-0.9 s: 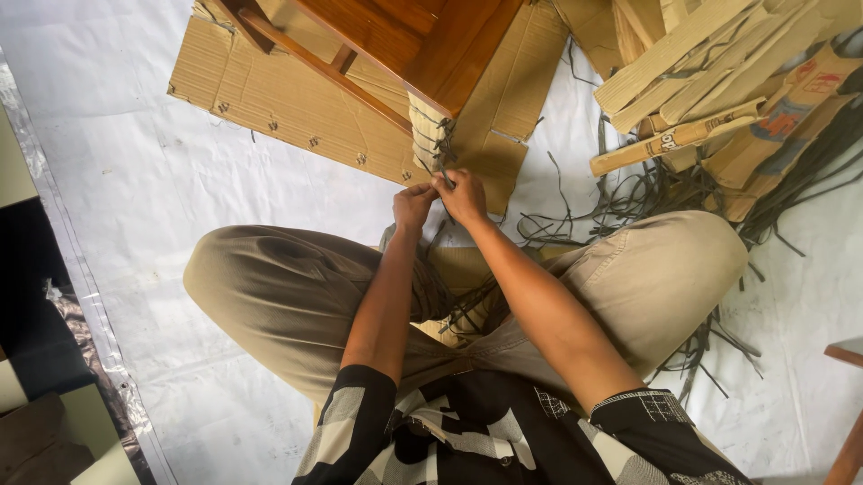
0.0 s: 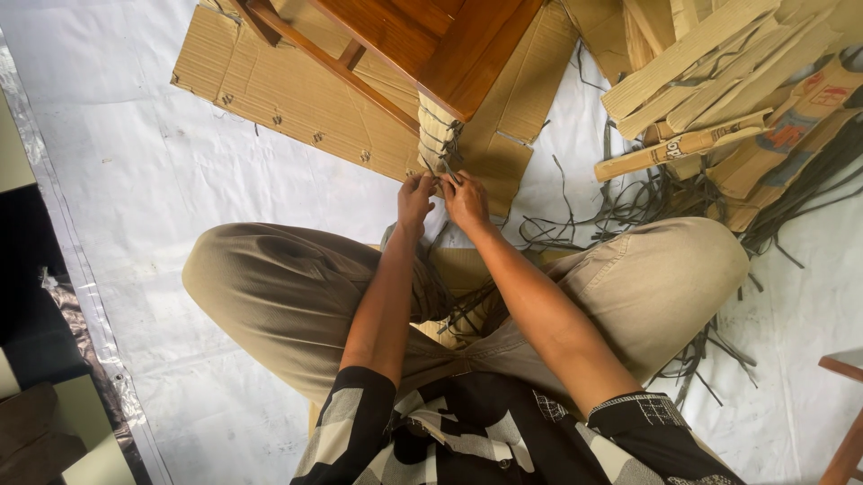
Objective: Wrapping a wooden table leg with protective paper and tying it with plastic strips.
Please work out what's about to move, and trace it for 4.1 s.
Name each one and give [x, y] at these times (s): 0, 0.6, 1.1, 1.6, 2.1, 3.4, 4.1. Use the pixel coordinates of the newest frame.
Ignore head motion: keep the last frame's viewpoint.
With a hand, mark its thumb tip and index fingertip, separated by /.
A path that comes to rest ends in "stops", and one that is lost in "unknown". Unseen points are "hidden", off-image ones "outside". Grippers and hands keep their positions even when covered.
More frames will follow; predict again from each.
left hand: [430, 173]/[429, 176] [429, 188]/[432, 173] [423, 180]/[423, 180] [415, 174]/[414, 176] [445, 185]/[443, 180] [424, 176]/[426, 169] [440, 172]/[438, 172]
right hand: [442, 183]/[440, 181] [437, 184]/[434, 178] [459, 177]/[459, 175] [467, 173]/[471, 173] [449, 194]/[452, 195] [446, 180]/[442, 175] [448, 177]/[457, 179]

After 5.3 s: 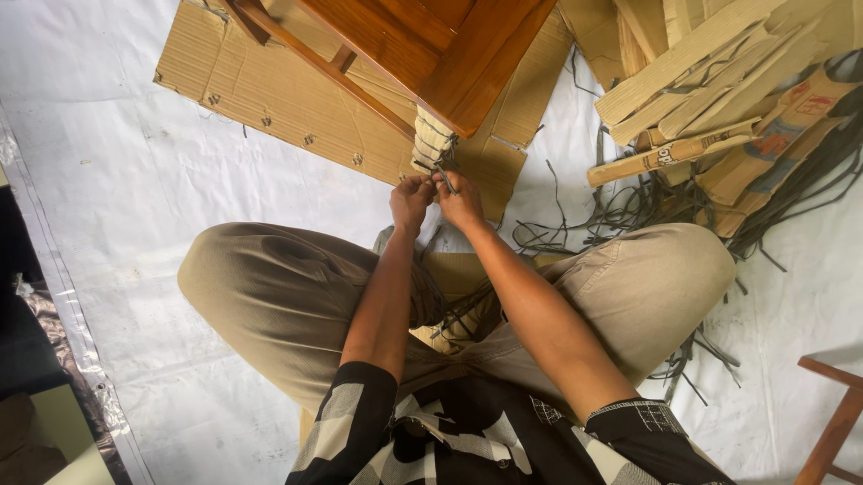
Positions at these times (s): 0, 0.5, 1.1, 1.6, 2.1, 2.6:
small metal cutter: [446, 181] [446, 176] [448, 180] [456, 170] [458, 158] [454, 202]
left hand: [429, 182]/[428, 179] [417, 173]/[416, 171] [427, 172]/[426, 171] [432, 176]/[429, 176] [428, 180]/[425, 176] [441, 205]/[437, 202]
right hand: [441, 183]/[432, 180] [445, 168]/[448, 177] [437, 178]/[439, 176] [446, 160]/[444, 162] [470, 142]/[462, 139] [453, 202]/[453, 200]

